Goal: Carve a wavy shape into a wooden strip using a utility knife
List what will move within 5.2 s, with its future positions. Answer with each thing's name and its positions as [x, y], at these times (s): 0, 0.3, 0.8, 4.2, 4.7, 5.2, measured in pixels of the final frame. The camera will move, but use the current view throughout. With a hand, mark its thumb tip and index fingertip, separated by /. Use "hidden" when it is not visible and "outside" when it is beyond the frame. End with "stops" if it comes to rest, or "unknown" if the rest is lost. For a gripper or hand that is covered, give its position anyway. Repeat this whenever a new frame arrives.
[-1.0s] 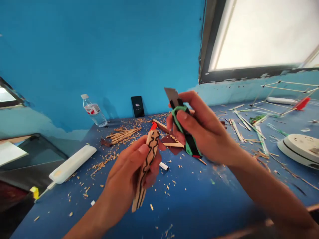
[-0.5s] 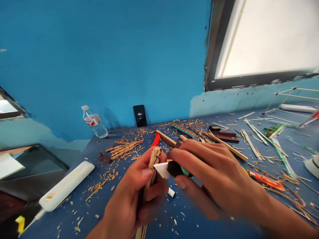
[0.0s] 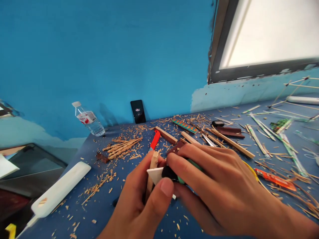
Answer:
wooden strip with black wavy lines: [150, 183] [151, 177] [146, 194] hidden hidden [156, 211]
green and black utility knife: [177, 175] [178, 166] [176, 165] outside outside hidden
left hand: [157, 177]/[152, 159] [160, 166]/[151, 152] [164, 161]/[155, 153] unknown
right hand: [174, 181]/[168, 169] [170, 172]/[169, 165] [170, 170]/[165, 159] outside outside outside

